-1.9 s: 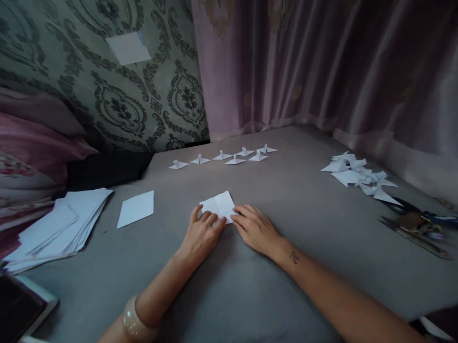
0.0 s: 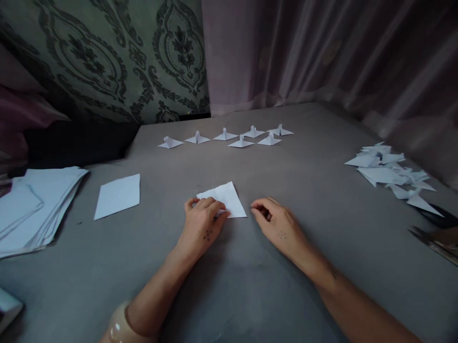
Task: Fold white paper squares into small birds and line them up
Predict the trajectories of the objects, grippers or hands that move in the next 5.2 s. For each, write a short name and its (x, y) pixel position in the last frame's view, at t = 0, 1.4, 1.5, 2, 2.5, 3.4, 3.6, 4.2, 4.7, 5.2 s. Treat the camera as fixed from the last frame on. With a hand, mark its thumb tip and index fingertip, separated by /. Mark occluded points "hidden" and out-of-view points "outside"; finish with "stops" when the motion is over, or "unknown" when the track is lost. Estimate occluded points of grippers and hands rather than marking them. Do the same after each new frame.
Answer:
white folded paper square: (225, 200) (222, 199) (222, 201) (234, 201) (248, 197) (246, 195) (245, 195) (242, 197) (248, 201) (244, 199)
left hand: (226, 212)/(225, 212) (215, 212)/(216, 215) (214, 214)/(216, 217) (217, 214)/(228, 218) (227, 222)/(231, 218) (229, 212)/(229, 215) (229, 212)/(229, 215) (222, 213)/(232, 214) (229, 226)/(247, 218) (229, 226)/(247, 217)
right hand: (255, 210)/(251, 211) (231, 229)/(227, 211) (233, 230)/(230, 214) (246, 221)/(242, 215) (249, 221)/(238, 214) (244, 208)/(244, 210) (244, 207)/(244, 210) (242, 208)/(243, 209) (268, 199)/(262, 195) (256, 219)/(248, 211)

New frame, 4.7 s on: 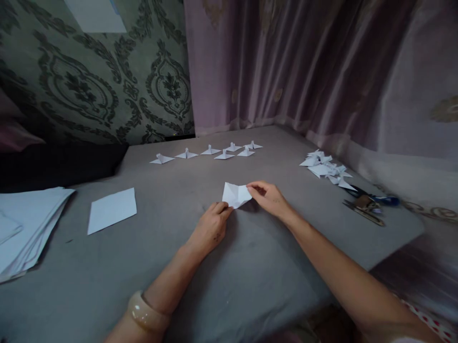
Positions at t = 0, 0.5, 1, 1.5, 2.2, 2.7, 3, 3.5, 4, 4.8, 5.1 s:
white folded paper square: (236, 195) (233, 195) (230, 195) (230, 196) (229, 197) (226, 197) (227, 197) (228, 197) (229, 193) (219, 203) (217, 205)
left hand: (223, 217)/(237, 210) (223, 218)/(237, 209) (221, 215)/(228, 211) (220, 208)/(221, 211) (218, 207)/(218, 210) (209, 200)/(210, 205) (209, 200)/(210, 205) (208, 202)/(209, 208) (209, 202)/(210, 208) (212, 213)/(220, 213) (215, 217)/(221, 217)
right hand: (250, 190)/(246, 189) (244, 208)/(237, 204) (240, 219)/(234, 207) (239, 220)/(233, 207) (231, 222)/(229, 209) (221, 226)/(221, 211) (217, 229)/(221, 211) (225, 226)/(228, 214) (228, 201)/(235, 184) (236, 200)/(231, 195) (233, 223)/(227, 221)

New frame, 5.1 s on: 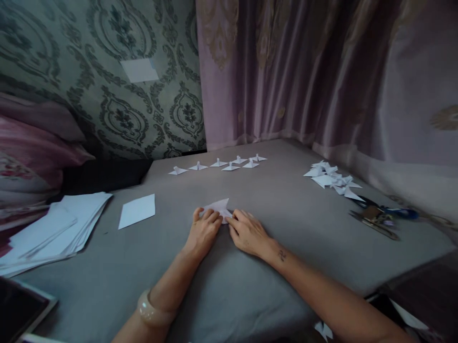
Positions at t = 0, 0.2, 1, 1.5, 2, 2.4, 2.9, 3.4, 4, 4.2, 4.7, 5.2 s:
left hand: (217, 220)/(223, 221) (220, 222)/(222, 223) (225, 216)/(223, 222) (225, 214)/(225, 219) (225, 214)/(225, 220) (225, 214)/(225, 220) (227, 214)/(225, 219) (227, 214)/(225, 219) (225, 216)/(224, 216) (220, 219)/(218, 212) (210, 219)/(216, 218) (211, 220)/(216, 212)
right hand: (233, 226)/(228, 224) (236, 223)/(233, 223) (236, 217)/(234, 219) (236, 216)/(235, 219) (242, 217)/(234, 217) (241, 222)/(230, 217) (240, 223)/(233, 220) (245, 217)/(234, 213) (234, 226)/(226, 221) (233, 226)/(225, 224) (229, 229)/(223, 219) (225, 231)/(220, 217)

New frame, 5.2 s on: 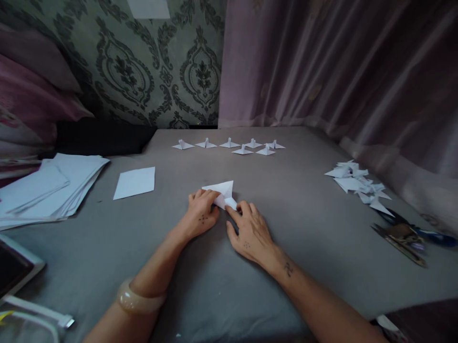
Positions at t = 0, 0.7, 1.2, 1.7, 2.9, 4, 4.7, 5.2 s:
white folded paper square: (223, 194) (239, 198) (239, 203) (239, 201) (234, 199) (234, 200) (241, 202) (238, 200)
left hand: (215, 208)/(221, 199) (223, 208)/(230, 210) (224, 222)/(226, 220) (225, 217)/(224, 220) (222, 214)/(220, 213) (220, 214)/(221, 211) (222, 227)/(234, 224) (221, 228)/(236, 221)
right hand: (229, 223)/(226, 207) (244, 213)/(238, 206) (243, 224)/(237, 219) (239, 214)/(240, 218) (239, 207)/(240, 212) (238, 208)/(238, 211) (260, 204)/(255, 202) (249, 221)/(242, 212)

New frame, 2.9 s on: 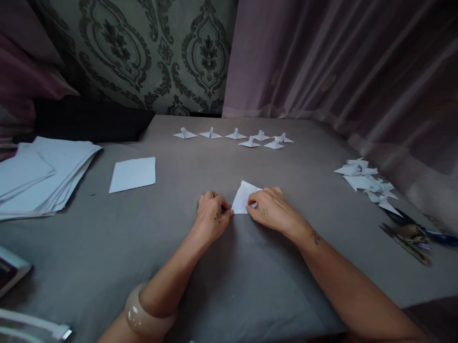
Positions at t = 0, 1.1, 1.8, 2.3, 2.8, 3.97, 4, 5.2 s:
white folded paper square: (245, 196) (245, 197) (255, 200) (249, 197) (248, 198) stops
left hand: (231, 211)/(229, 210) (229, 211)/(231, 208) (233, 225)/(244, 222) (232, 227)/(247, 219) (230, 225)/(247, 216) (236, 211)/(236, 208) (235, 211)/(236, 207) (238, 211)/(243, 206)
right hand: (251, 205)/(250, 210) (250, 206)/(248, 208) (278, 203)/(270, 200) (262, 220)/(254, 210) (255, 230)/(251, 211) (254, 231)/(245, 213) (253, 232)/(245, 213) (254, 214)/(246, 209)

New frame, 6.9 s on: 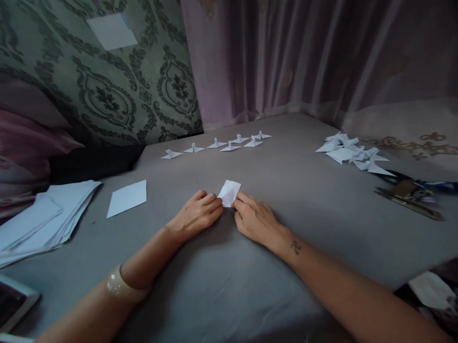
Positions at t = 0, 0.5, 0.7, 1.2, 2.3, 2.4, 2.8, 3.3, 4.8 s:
white folded paper square: (229, 193) (227, 194) (227, 193) (223, 193) (224, 193) (225, 193) (225, 191) (224, 189) (217, 199)
left hand: (222, 210)/(221, 212) (207, 209)/(216, 206) (210, 215)/(222, 210) (196, 199)/(203, 198) (200, 200)/(208, 199) (202, 200)/(213, 198) (204, 202)/(217, 195) (208, 202)/(218, 195) (225, 210)/(223, 215)
right hand: (242, 211)/(234, 213) (241, 210)/(234, 212) (238, 211)/(229, 211) (227, 219)/(221, 212) (236, 210)/(230, 213) (238, 206)/(230, 202) (231, 207)/(230, 204) (236, 200)/(229, 198) (236, 211)/(235, 215)

